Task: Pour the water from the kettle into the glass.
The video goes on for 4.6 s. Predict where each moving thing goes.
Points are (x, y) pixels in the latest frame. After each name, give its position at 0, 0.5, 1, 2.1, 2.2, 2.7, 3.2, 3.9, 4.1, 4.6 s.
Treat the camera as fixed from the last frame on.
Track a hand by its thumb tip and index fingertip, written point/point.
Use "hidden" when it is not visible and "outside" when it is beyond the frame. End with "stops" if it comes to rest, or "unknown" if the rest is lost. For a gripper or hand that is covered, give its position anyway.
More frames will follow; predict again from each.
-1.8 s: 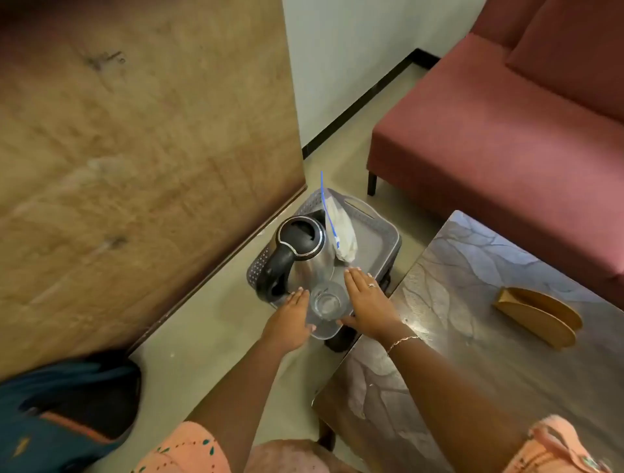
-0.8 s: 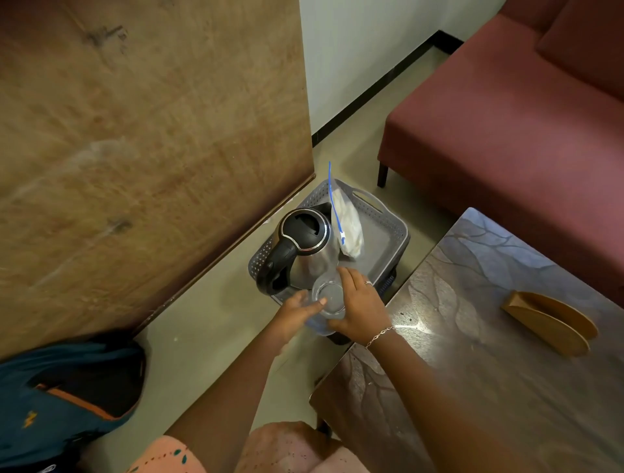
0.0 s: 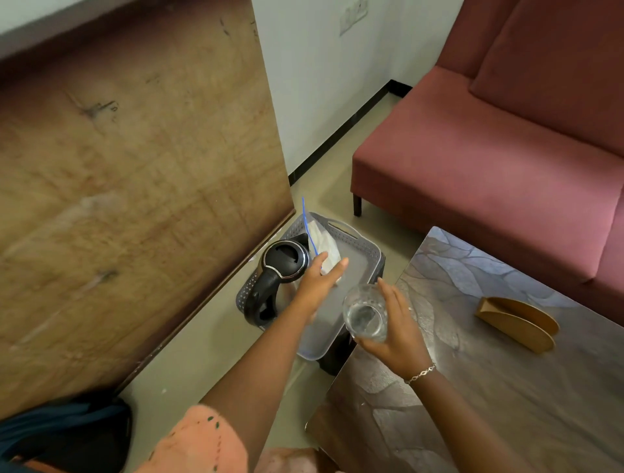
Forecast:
clear drinking glass: (367, 313) (403, 328) (408, 330) (421, 329) (423, 331) (430, 334) (451, 347) (449, 347) (448, 348) (447, 352)
steel kettle with black handle: (283, 276) (283, 276) (283, 276) (294, 279) (298, 277) (344, 289) (397, 322) (420, 318) (421, 319) (423, 314)
blue-zip plastic bag of tissues: (322, 242) (343, 235) (363, 241) stops
left hand: (346, 260)/(330, 253) (399, 236)/(371, 237) (352, 254)/(324, 227) (257, 302)/(257, 281) (255, 296)/(256, 273) (280, 237)/(295, 236) (326, 234)/(353, 228) (359, 222)/(400, 219) (363, 222)/(404, 221) (370, 214)/(404, 220)
right hand: (352, 336)/(377, 278) (387, 354)/(414, 295) (391, 354)/(420, 295) (400, 355)/(437, 293) (402, 354)/(441, 292) (410, 358)/(452, 296) (424, 369)/(474, 304) (424, 370)/(471, 306) stops

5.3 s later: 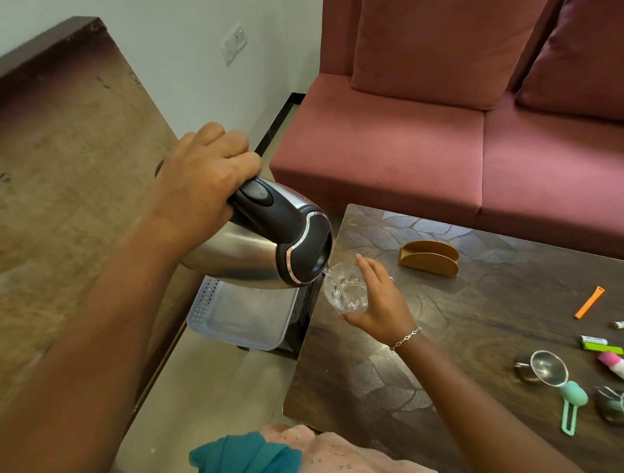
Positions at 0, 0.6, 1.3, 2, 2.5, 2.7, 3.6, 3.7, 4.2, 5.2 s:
clear drinking glass: (347, 288) (345, 286) (343, 288) (341, 293) (339, 293) stops
steel kettle with black handle: (263, 237) (259, 225) (257, 220) (253, 222) (251, 220) (251, 216) (251, 214) (250, 212) (243, 207) (236, 207)
left hand: (226, 182)/(242, 178) (219, 167)/(234, 167) (222, 157)/(231, 158) (219, 150)/(227, 159) (220, 145)/(224, 153) (220, 139)/(225, 145) (225, 130)/(225, 137) (223, 128)/(224, 136) (220, 118)/(217, 124) (220, 113)/(212, 113)
right hand: (338, 311)/(356, 249) (337, 309)/(353, 248) (335, 312)/(351, 251) (333, 317)/(349, 255) (331, 317)/(346, 253) (331, 317)/(346, 256) (330, 316)/(347, 253) stops

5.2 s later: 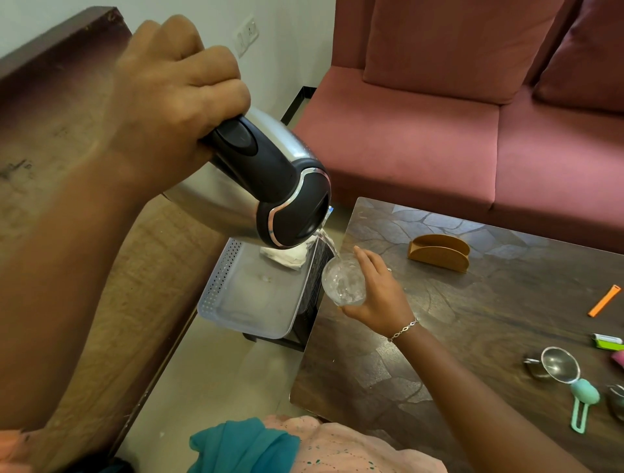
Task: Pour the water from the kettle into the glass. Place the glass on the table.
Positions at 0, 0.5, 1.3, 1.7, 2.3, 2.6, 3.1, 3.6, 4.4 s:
clear drinking glass: (344, 280) (344, 278) (343, 276) (334, 273) (330, 273) (335, 272) (341, 267) (397, 272) (530, 297)
steel kettle with black handle: (253, 183) (252, 180) (255, 239) (234, 247) (239, 269) (238, 273) (241, 276) (236, 280) (236, 280)
left hand: (238, 92)/(231, 92) (235, 90)/(227, 92) (180, 201)/(188, 198) (169, 248)/(171, 238) (207, 280)/(201, 270) (209, 294)/(198, 287) (224, 296)/(194, 292) (381, 258)/(387, 278) (559, 292)/(507, 287)
right hand: (335, 304)/(354, 242) (335, 303)/(355, 240) (329, 299)/(348, 235) (317, 300)/(332, 235) (306, 297)/(321, 231) (309, 298)/(327, 229) (319, 291)/(340, 228) (388, 295)/(414, 234) (540, 316)/(557, 264)

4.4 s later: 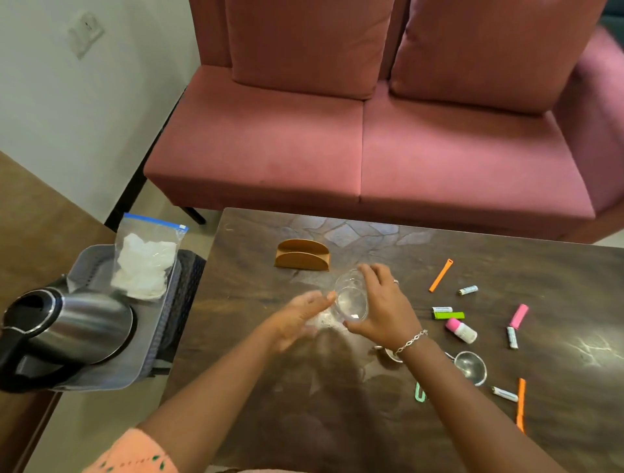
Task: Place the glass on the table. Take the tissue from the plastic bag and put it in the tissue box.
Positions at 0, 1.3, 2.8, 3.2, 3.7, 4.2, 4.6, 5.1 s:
clear drinking glass: (351, 296) (383, 270) stops
blue-zip plastic bag of tissues: (147, 258) (147, 258) (147, 258) (147, 258) (147, 258) (118, 236) (155, 272) (241, 280)
left hand: (347, 297)/(329, 291) (334, 290)/(330, 251) (183, 296)/(170, 256) (135, 297)/(117, 262) (128, 299)/(114, 268) (88, 269)/(79, 242) (116, 233)/(129, 220) (231, 225)/(230, 226)
right hand: (342, 320)/(357, 265) (379, 283)/(395, 255) (232, 281)/(255, 247) (164, 267)/(189, 252) (145, 235)/(163, 241) (113, 233)/(113, 237) (150, 243)/(144, 246) (236, 225)/(232, 231)

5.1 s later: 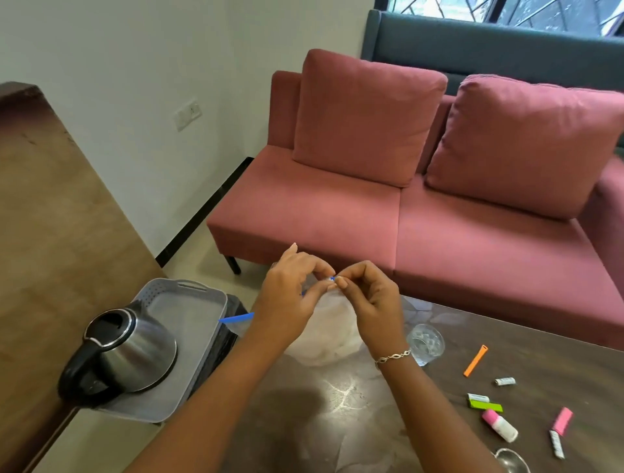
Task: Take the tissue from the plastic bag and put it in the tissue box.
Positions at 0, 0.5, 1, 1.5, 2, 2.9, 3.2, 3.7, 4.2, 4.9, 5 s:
blue-zip plastic bag of tissues: (322, 324) (367, 310) (389, 305) (394, 321) (362, 322) (349, 321) (350, 321) (339, 334) (334, 340) (348, 331) (345, 342)
left hand: (338, 277)/(331, 278) (347, 275)/(342, 278) (356, 278)/(361, 284) (370, 301)/(378, 302) (347, 293)/(354, 301) (322, 295)/(325, 298) (323, 306)/(345, 268) (327, 300)/(365, 269) (327, 297)/(366, 271) (324, 294)/(352, 262) (327, 294)/(353, 261)
right hand: (337, 277)/(336, 281) (419, 253)/(418, 256) (438, 242)/(437, 246) (423, 253)/(425, 259) (395, 265)/(413, 266) (373, 301)/(364, 297) (379, 304)/(367, 299) (376, 346)/(375, 347) unknown

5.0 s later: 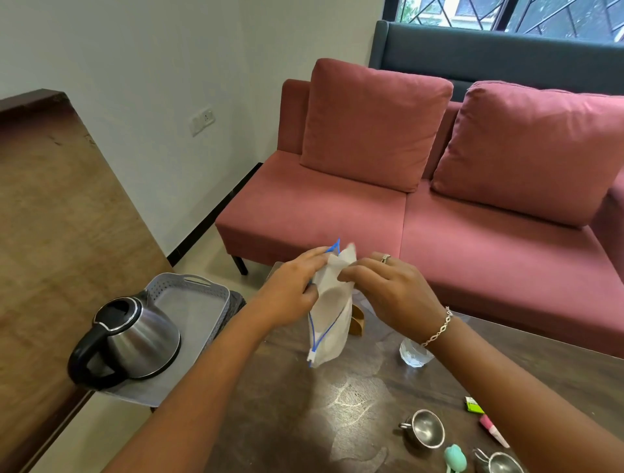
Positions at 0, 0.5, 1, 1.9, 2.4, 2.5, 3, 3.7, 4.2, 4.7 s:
blue-zip plastic bag of tissues: (327, 327) (303, 340) (271, 335) (248, 370) (240, 406) (247, 400) (268, 376) (281, 382) stops
white tissue: (336, 278) (366, 262) (416, 230) (315, 374) (304, 438) (317, 425) (336, 389) (347, 364) (348, 340) (352, 340)
left hand: (311, 281)/(337, 251) (309, 287)/(333, 260) (322, 299)/(314, 277) (278, 335)/(304, 329) (262, 394)/(278, 394) (263, 387)/(281, 389) (283, 375)/(299, 354) (314, 357)/(319, 354) (305, 350)/(302, 332) (303, 346)/(306, 339)
right hand: (350, 267)/(340, 275) (404, 209)/(402, 198) (446, 199)/(435, 197) (306, 361)/(305, 353) (305, 423)/(309, 413) (319, 415)/(318, 404) (348, 381)/(338, 373) (367, 346)/(366, 344) (381, 348)/(378, 328) (384, 330)/(383, 325)

